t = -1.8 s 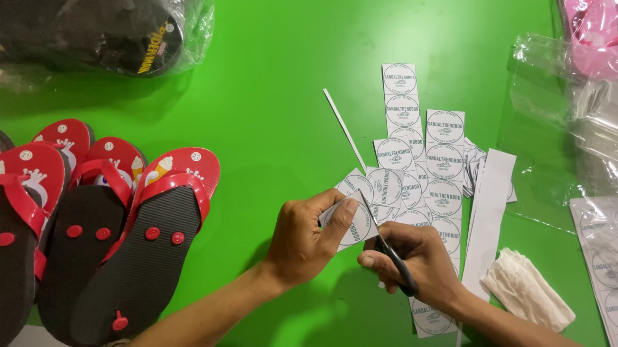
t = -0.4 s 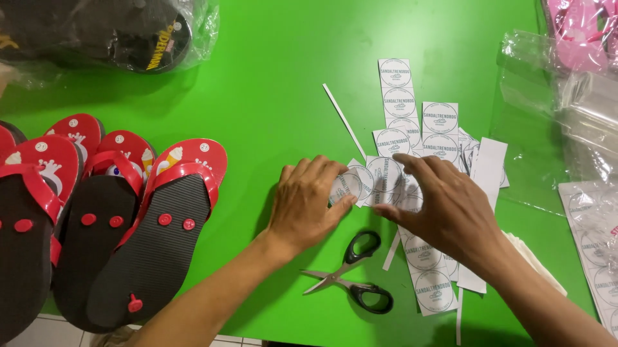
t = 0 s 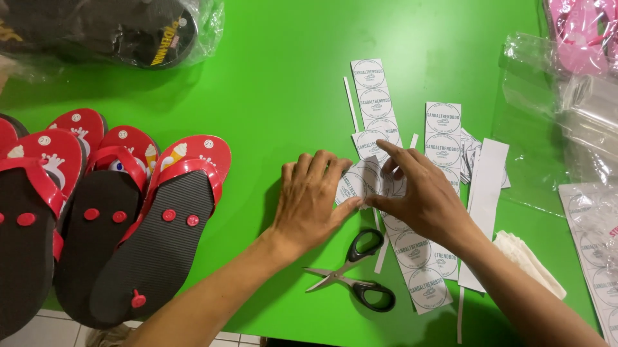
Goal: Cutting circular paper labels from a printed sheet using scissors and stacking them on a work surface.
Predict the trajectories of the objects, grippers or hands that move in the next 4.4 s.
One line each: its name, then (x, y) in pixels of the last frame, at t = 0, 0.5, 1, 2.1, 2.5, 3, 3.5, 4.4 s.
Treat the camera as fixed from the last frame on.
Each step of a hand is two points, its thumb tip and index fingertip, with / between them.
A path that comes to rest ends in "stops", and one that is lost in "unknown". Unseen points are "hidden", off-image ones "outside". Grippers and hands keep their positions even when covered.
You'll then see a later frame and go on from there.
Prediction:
small bunch of cut labels: (362, 184) (363, 184) (352, 155) (364, 174) (363, 171) (351, 172) (343, 173) (361, 185)
left hand: (361, 202)/(347, 163) (355, 198)/(347, 180) (351, 165)/(334, 164) (359, 180)/(346, 165) (355, 172)/(350, 171) (349, 178)/(346, 168) (337, 178)/(339, 168) (366, 193)/(356, 178)
right hand: (370, 206)/(379, 142) (374, 191)/(365, 150) (385, 209)/(381, 170) (384, 176)/(359, 138) (374, 180)/(365, 135) (365, 186)/(357, 153) (386, 184)/(376, 153) (414, 202)/(413, 173)

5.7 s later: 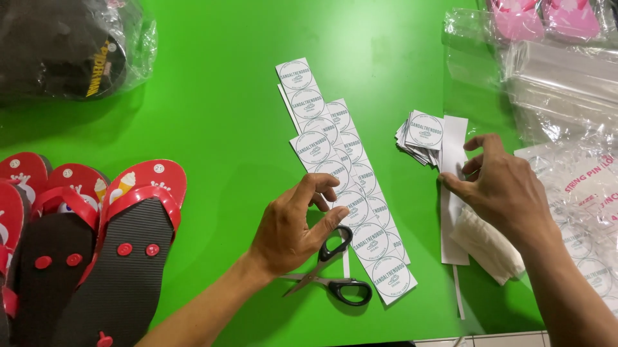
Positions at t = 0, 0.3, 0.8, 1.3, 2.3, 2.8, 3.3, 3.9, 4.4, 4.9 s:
black-handled scissors: (327, 274) (327, 274) (327, 274) (327, 274) (327, 274) (327, 274) (327, 274) (322, 280) (323, 285) (348, 263)
printed label strip: (352, 214) (352, 214) (352, 214) (352, 214) (344, 204) (328, 194) (197, 144) (217, 155) (249, 168) (263, 176)
wide blank paper strip: (451, 196) (457, 186) (502, 190) (490, 178) stops
thin white paper offcut: (458, 289) (441, 278) (443, 213) stops
left hand: (345, 210)/(334, 188) (345, 211)/(334, 189) (403, 280)/(413, 288) (385, 305)/(401, 308) (308, 165)/(280, 123) (324, 179)/(318, 170) (174, 137)/(146, 112) (213, 131)/(210, 147) (250, 137)/(255, 152) (272, 147)/(269, 161)
right hand: (443, 182)/(467, 154) (459, 181)/(472, 155) (506, 177)/(519, 158) (409, 194)/(412, 173) (333, 178)/(301, 135) (341, 148)/(323, 119) (339, 222)/(307, 160) (344, 243)/(330, 234) (363, 279)/(323, 266) (371, 271)/(337, 245)

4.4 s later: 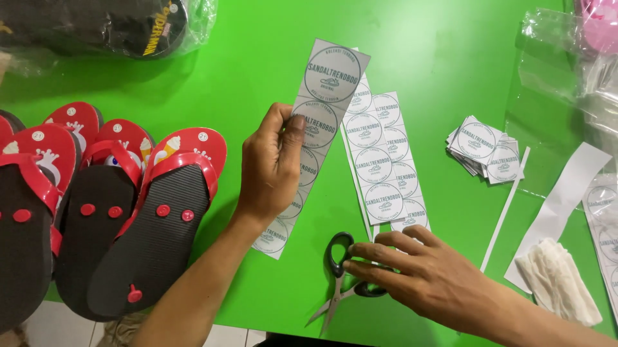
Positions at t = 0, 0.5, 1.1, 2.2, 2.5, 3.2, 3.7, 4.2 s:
black-handled scissors: (345, 282) (375, 265) (426, 218) (409, 229) stops
printed label strip: (309, 154) (320, 165) (345, 184) (357, 197) stops
left hand: (300, 121)/(302, 138) (320, 135)/(313, 148) (347, 164)/(336, 172) (367, 187)/(350, 192) stops
right hand: (386, 284)/(349, 264) (397, 278)/(367, 245) (411, 247)/(400, 213) (398, 268)/(386, 238) (399, 269)/(387, 238) (402, 269)/(386, 237) (403, 266)/(389, 242) (397, 265)/(390, 242)

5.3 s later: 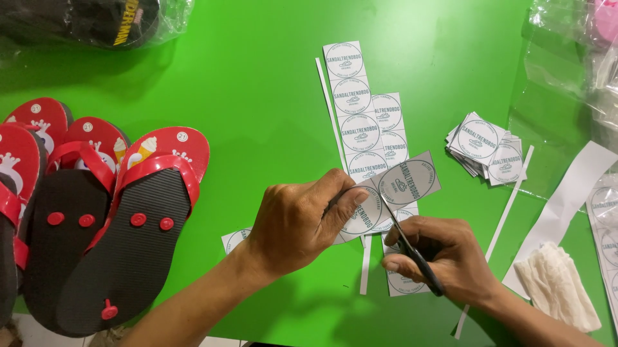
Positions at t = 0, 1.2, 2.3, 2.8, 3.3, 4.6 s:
printed label strip: (351, 215) (357, 221) (359, 227) stops
left hand: (362, 195)/(346, 197) (365, 199)/(350, 206) (369, 204)/(354, 210) stops
right hand: (385, 268)/(386, 251) (387, 266)/(387, 250) (388, 265)/(386, 250) (386, 266)/(390, 255) (387, 266)/(397, 258) (385, 263)/(396, 259)

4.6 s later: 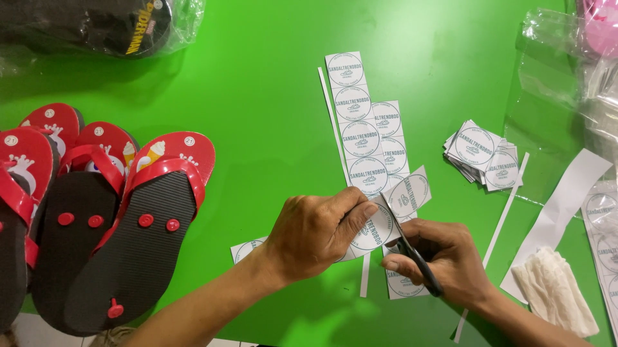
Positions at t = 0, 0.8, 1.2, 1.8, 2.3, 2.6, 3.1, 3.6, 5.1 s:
black-handled scissors: (408, 246) (423, 235) (455, 216) (409, 245) stops
printed label strip: (362, 231) (360, 245) (348, 221) (333, 196) (350, 212) stops
left hand: (372, 209)/(358, 215) (381, 220)/(364, 224) (373, 216)/(359, 210) (339, 176)/(331, 183) (357, 193)/(345, 195) stops
right hand: (385, 265)/(395, 262) (394, 254)/(393, 225) (420, 228)/(426, 206) (391, 272)/(386, 245) (392, 274)/(386, 249) (391, 274)/(385, 250) (391, 273)/(385, 250) (393, 273)/(386, 252) (392, 267)/(389, 252)

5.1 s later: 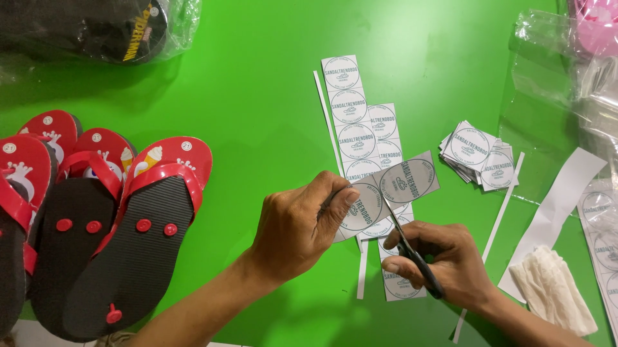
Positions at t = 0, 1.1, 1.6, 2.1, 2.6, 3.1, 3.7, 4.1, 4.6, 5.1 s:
black-handled scissors: (406, 246) (405, 245) (406, 245) (407, 245) (407, 245) (407, 243) (408, 243) (407, 243) (407, 241) (418, 231)
printed label strip: (348, 214) (351, 217) (355, 221) (355, 222) (359, 226) (358, 226) (360, 228) (360, 228) (360, 227) (361, 234)
left hand: (353, 196)/(345, 197) (356, 199)/(347, 201) (360, 202)/(352, 206) (361, 203)/(352, 204) (365, 208)/(356, 210) (366, 207)/(355, 211) (368, 210)/(358, 213) (368, 210)/(358, 213) (367, 208)/(357, 212) (373, 213)/(360, 216)
right hand: (389, 268)/(387, 253) (387, 265)/(386, 251) (385, 264)/(384, 249) (386, 262)/(386, 249) (385, 263)/(395, 260) (387, 261)/(394, 262) (388, 262)/(404, 267) (388, 262)/(401, 264) (385, 260)/(395, 262) (395, 249)/(395, 233)

